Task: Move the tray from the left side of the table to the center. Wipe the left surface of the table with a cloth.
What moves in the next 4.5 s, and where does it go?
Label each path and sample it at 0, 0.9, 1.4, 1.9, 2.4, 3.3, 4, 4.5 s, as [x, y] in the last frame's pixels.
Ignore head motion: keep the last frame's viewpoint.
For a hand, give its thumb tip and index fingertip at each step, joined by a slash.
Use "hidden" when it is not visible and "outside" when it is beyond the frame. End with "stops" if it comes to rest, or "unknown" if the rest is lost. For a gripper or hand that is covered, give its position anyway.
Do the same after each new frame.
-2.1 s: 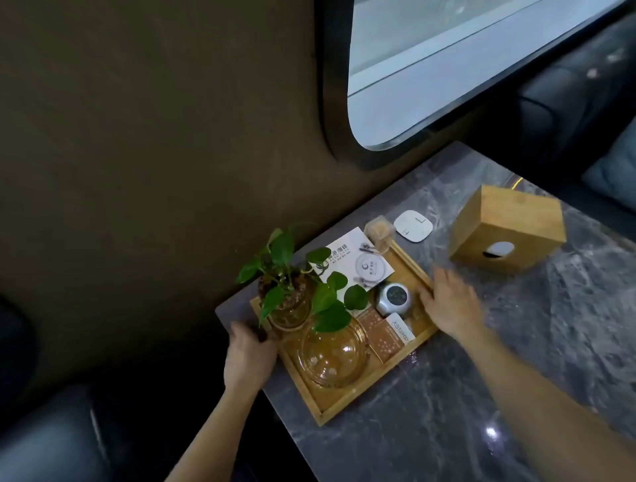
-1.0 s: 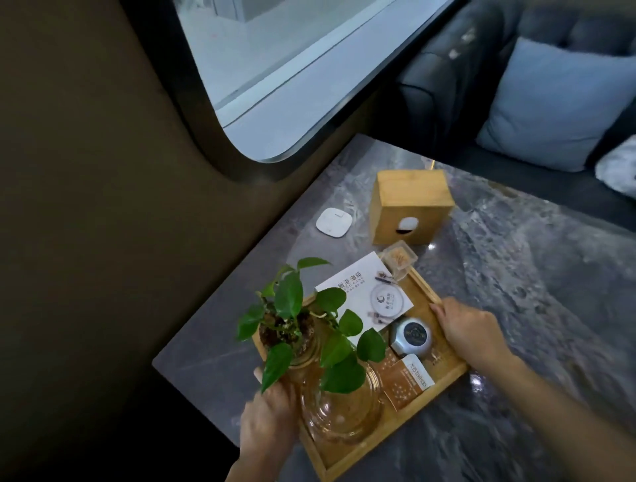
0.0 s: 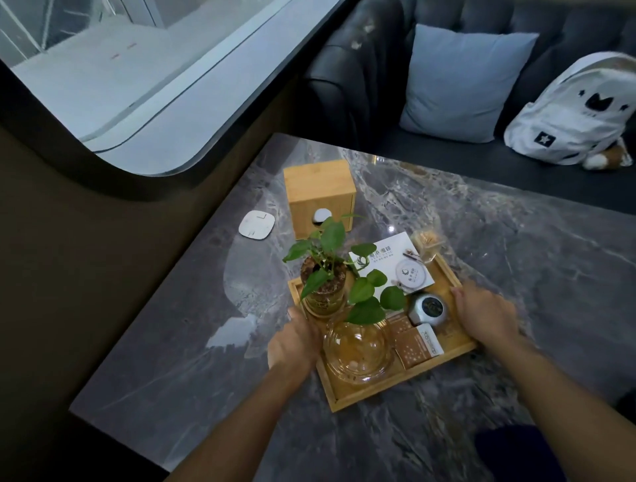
purple cloth: [517, 455] [517, 455] outside [349, 458] [257, 336] [257, 325] [202, 402] [234, 329]
left hand: [307, 318]/[292, 311] [324, 375]/[298, 337] [324, 375]/[299, 339] [261, 396]/[245, 366] [196, 383]/[191, 381] [151, 366]/[127, 348] [123, 383]/[125, 354] [125, 385]/[126, 353]
right hand: [455, 283]/[466, 288] [479, 432]/[514, 398] [482, 468]/[496, 444] [299, 401]/[311, 390] [220, 308]/[234, 286] [252, 303]/[251, 288] [197, 433]/[165, 414] [229, 332]/[213, 292]

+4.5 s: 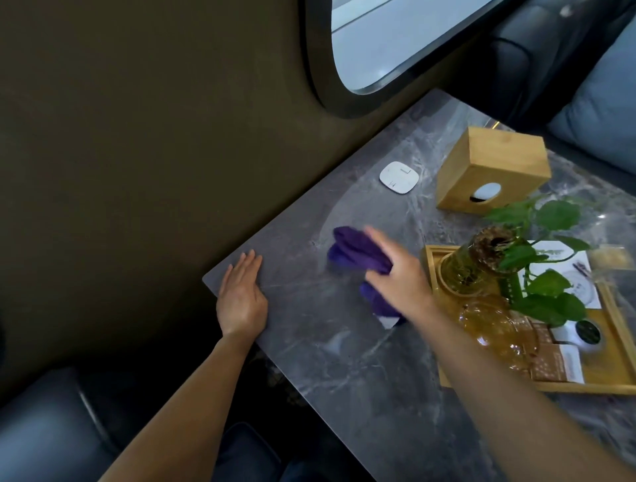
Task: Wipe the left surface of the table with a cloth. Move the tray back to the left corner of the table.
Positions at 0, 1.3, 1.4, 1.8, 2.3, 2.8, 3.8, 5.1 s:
wooden tray with plant and small items: [532, 318] [532, 318] [532, 318] [532, 318] [532, 318] [511, 321] [424, 314] [343, 310]
purple cloth: [368, 270] [374, 399] [406, 401] [490, 438] [496, 424] stops
left hand: [250, 279]/[255, 252] [346, 290]/[325, 258] [377, 303]/[360, 268] [413, 321]/[393, 283] [437, 302]/[419, 295] [449, 302]/[423, 289] [349, 301]/[330, 297] [359, 421]/[253, 348]
right hand: [366, 271]/[362, 227] [382, 407]/[359, 361] [416, 413]/[396, 364] [489, 456]/[501, 405] [551, 436]/[562, 456] [608, 328]/[619, 329] [517, 292]/[528, 311] [426, 322]/[416, 251]

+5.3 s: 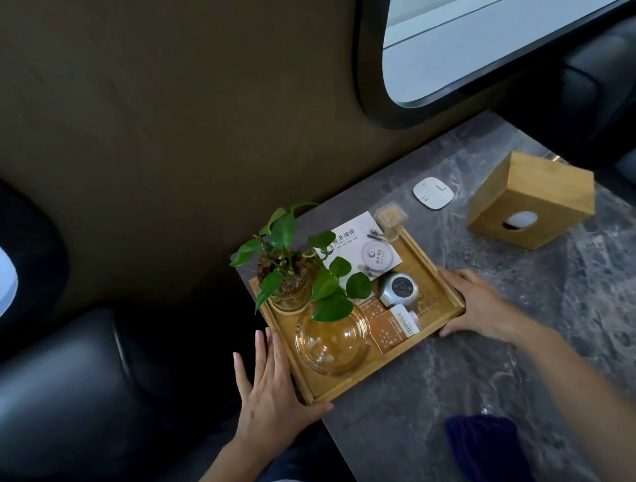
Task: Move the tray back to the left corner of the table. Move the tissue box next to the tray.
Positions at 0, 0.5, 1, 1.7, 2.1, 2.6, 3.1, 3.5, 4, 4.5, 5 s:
wooden tray with plant and small items: [353, 307] [323, 271] [320, 265] [313, 258] stops
wooden tissue box: [531, 201] [531, 201] [531, 201] [531, 201] [533, 201] [522, 209] [463, 205] [426, 212] [427, 211] [400, 182] [397, 176]
left hand: [339, 395]/[267, 323] [308, 347]/[246, 283] [305, 342]/[246, 279] [396, 270]/[370, 251] [557, 158]/[534, 137] [529, 224]/[508, 158] [496, 151]/[478, 146] [454, 159]/[427, 170] [486, 224]/[432, 183] [437, 188]/[411, 149] [424, 183]/[411, 143]
right hand: [433, 336]/[436, 265] [399, 290]/[400, 232] [396, 282]/[398, 228] [468, 247]/[472, 217] [598, 181]/[604, 177] [537, 214]/[575, 175] [513, 191]/[534, 171] [477, 191]/[474, 193] [488, 212]/[496, 208] [437, 187]/[439, 174] [428, 176]/[435, 170]

